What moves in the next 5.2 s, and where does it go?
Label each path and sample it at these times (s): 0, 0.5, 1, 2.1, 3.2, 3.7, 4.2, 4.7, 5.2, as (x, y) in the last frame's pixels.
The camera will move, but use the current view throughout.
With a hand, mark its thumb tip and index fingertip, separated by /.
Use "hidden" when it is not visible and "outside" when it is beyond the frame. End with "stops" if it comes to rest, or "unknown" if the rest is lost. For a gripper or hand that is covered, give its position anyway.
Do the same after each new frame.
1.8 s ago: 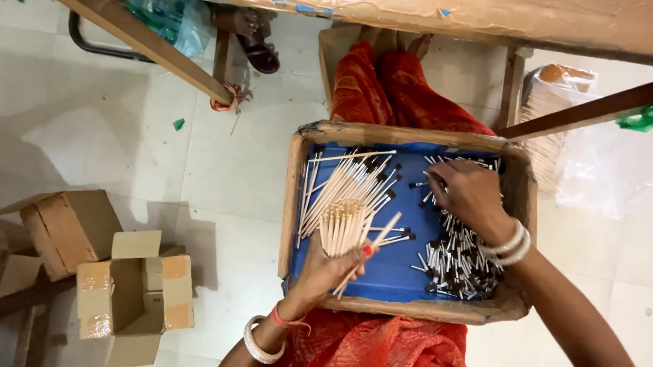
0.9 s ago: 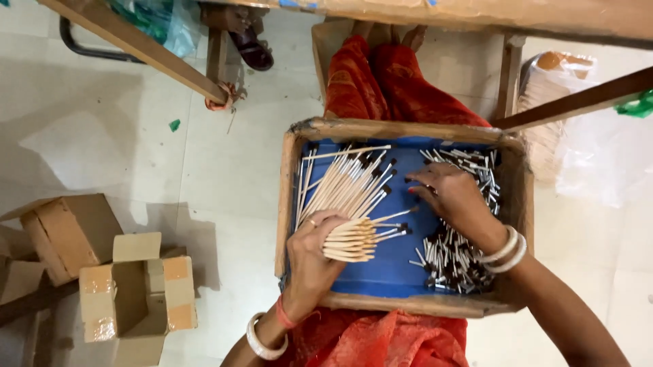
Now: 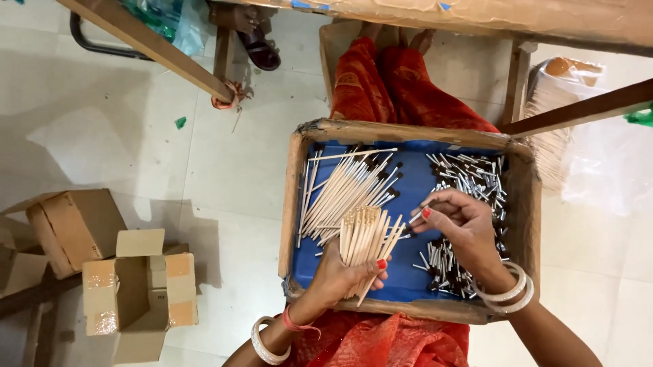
bundle of wooden sticks: (363, 245) (364, 248) (367, 247) (365, 242) (357, 240) (356, 239) (348, 239) (366, 236) (369, 244)
brush tip with metal ferrule: (420, 213) (403, 217) hidden hidden hidden hidden hidden hidden hidden
left hand: (383, 260)/(380, 246) (354, 254)/(368, 230) (381, 262)/(384, 252) (377, 259)/(379, 255) (379, 259)/(377, 247) (377, 262)/(375, 250) (346, 243)/(354, 223) (388, 254)/(391, 254) (388, 267)/(387, 262)
right hand: (430, 211)/(425, 204) (417, 208)/(411, 202) (438, 202)/(427, 189) (423, 208)/(415, 205) (439, 210)/(434, 205) (432, 219)/(427, 214) (451, 263)/(430, 256) (472, 229)/(464, 217) (462, 233)/(450, 232)

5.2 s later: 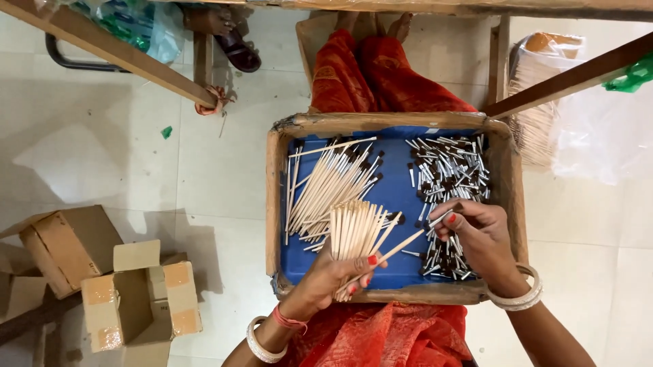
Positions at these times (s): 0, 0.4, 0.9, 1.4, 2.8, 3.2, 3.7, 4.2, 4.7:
bundle of wooden sticks: (354, 236) (351, 236) (345, 234) (356, 245) (348, 247) (352, 240) (352, 237) (355, 246) (333, 223)
brush tip with metal ferrule: (442, 217) (424, 222) (427, 214) (396, 204) hidden hidden hidden hidden hidden
brush tip with metal ferrule: hidden hidden hidden hidden hidden hidden (416, 196) (397, 207) hidden
left hand: (374, 257)/(374, 252) (375, 256)/(375, 254) (368, 253)/(370, 252) (354, 246)/(350, 226) (351, 239)/(349, 223) (367, 254)/(373, 244) (369, 255)/(370, 243) (352, 252)/(356, 233) (343, 238)/(351, 229)
right hand: (446, 216)/(435, 216) (423, 221)/(412, 225) (431, 214)/(420, 213) (409, 193)/(403, 187) (400, 190)/(395, 184) (408, 153)/(413, 150) (422, 193)/(410, 194) (401, 205)/(392, 205) (417, 152)/(420, 151)

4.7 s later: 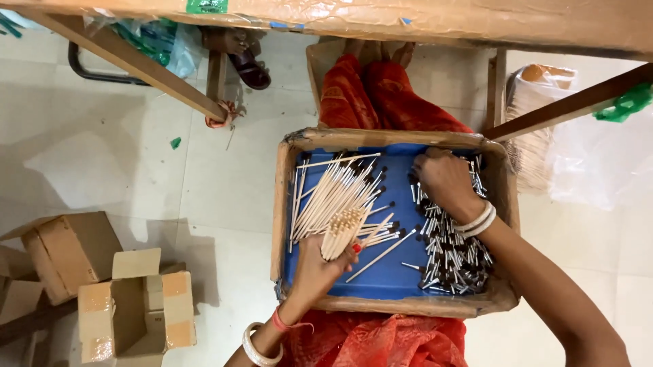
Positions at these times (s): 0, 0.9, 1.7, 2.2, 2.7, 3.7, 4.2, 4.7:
bundle of wooden sticks: (342, 234) (350, 244) (343, 249) (363, 248) (355, 247) stops
brush tip with metal ferrule: hidden hidden hidden (432, 204) (418, 223) hidden hidden hidden
brush tip with metal ferrule: hidden hidden hidden hidden hidden (436, 202) (426, 219) (419, 225)
left hand: (350, 250)/(358, 242) (370, 261)/(373, 259) (346, 255)/(351, 228) (372, 269)/(378, 259) (375, 268)/(374, 254) (371, 260)/(379, 262) (378, 264)/(382, 266) (375, 262)/(377, 263)
right hand: (422, 171)/(426, 171) (436, 223)/(430, 216) (413, 203)/(420, 186) (435, 205)/(432, 197) (424, 219)/(417, 216) (437, 204)/(432, 196) (434, 218)/(427, 211) (428, 222)/(424, 215)

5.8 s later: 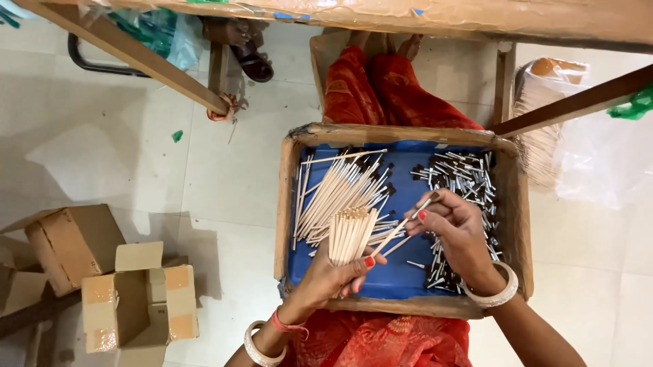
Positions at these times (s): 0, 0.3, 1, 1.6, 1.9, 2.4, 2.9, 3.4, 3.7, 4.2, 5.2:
bundle of wooden sticks: (350, 239) (350, 239) (345, 246) (356, 246) (358, 245) (357, 248) (342, 238) (343, 230) (350, 235) (356, 238) (361, 252)
brush tip with metal ferrule: (416, 265) (416, 265) (420, 241) (423, 221) (427, 214) (418, 227) hidden hidden hidden hidden hidden
left hand: (373, 259)/(379, 260) (374, 262)/(380, 263) (341, 253)/(346, 224) (374, 265)/(381, 253) (376, 267)/(379, 249) (370, 268)/(375, 259) (332, 244)/(336, 216) (366, 246)/(372, 245) (371, 252)/(377, 254) (379, 260)/(384, 261) (357, 254)/(357, 226)
right hand: (424, 214)/(418, 208) (424, 216)/(417, 208) (412, 261)/(411, 251) (429, 224)/(424, 216) (432, 214)/(420, 213) (422, 225)/(413, 224) (422, 175)/(422, 168) (456, 195)/(458, 186) (456, 208)/(452, 198) (451, 209)/(438, 200) (410, 212)/(416, 193)

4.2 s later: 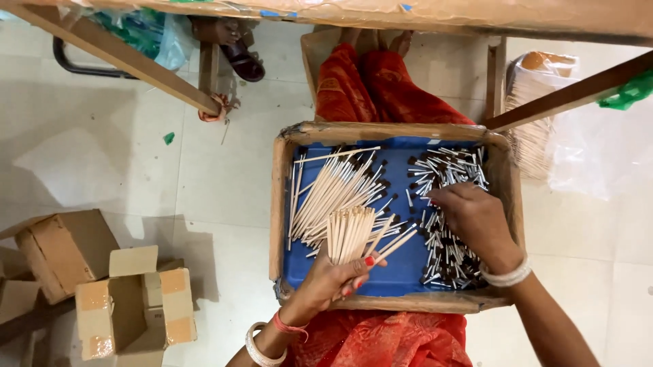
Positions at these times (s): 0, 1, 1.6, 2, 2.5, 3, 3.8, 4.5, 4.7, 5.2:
bundle of wooden sticks: (349, 238) (355, 251) (337, 236) (340, 236) (338, 247) (363, 248) (359, 246) (360, 241) (349, 237) (346, 237)
brush tip with metal ferrule: hidden hidden hidden hidden hidden (438, 213) (424, 223) (395, 209) hidden hidden
left hand: (373, 259)/(378, 260) (350, 254)/(350, 226) (361, 255)/(369, 255) (364, 258)/(371, 260) (355, 252)/(355, 238) (376, 272)/(383, 261) (378, 264)/(380, 253) (340, 260)/(346, 230) (330, 257)/(333, 216) (368, 249)/(374, 260)
right hand: (443, 206)/(430, 198) (403, 210)/(408, 191) (422, 217)/(417, 210) (415, 220)/(408, 215) (433, 242)/(422, 231) (444, 216)/(445, 206) (429, 221)/(419, 223) (409, 199)/(402, 189) (424, 177)/(418, 167) (435, 189)/(434, 181)

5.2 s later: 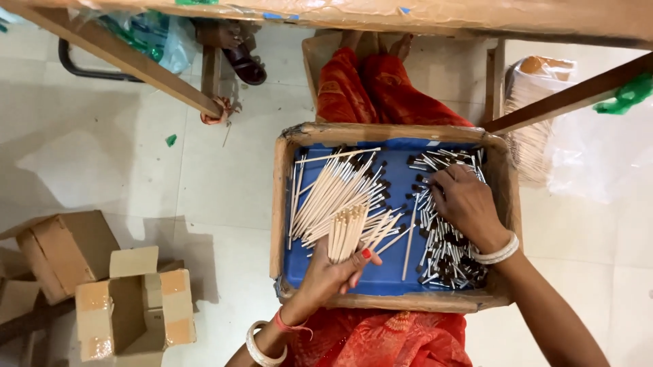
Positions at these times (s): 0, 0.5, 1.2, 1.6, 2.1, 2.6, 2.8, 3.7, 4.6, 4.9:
bundle of wooden sticks: (346, 236) (342, 234) (343, 235) (352, 237) (359, 238) (361, 237) (360, 237) (351, 250) (360, 251) (336, 240)
brush tip with metal ferrule: hidden hidden hidden hidden hidden hidden hidden (423, 205) (404, 223) (379, 201)
left hand: (369, 247)/(374, 259) (367, 246)/(371, 259) (370, 248)/(376, 256) (376, 250)/(380, 257) (382, 256)/(386, 256) (382, 258)/(383, 256) (379, 257)/(382, 256) (339, 249)/(340, 226) (365, 262)/(373, 257) (340, 246)/(349, 230)
right hand: (435, 188)/(434, 179) (426, 221)/(410, 215) (388, 192)/(374, 187) (451, 229)/(435, 220) (455, 219)/(444, 212) (451, 219)/(444, 217) (453, 219)/(445, 216) (431, 205)/(428, 195) (412, 218)/(405, 214) (413, 221)/(398, 202)

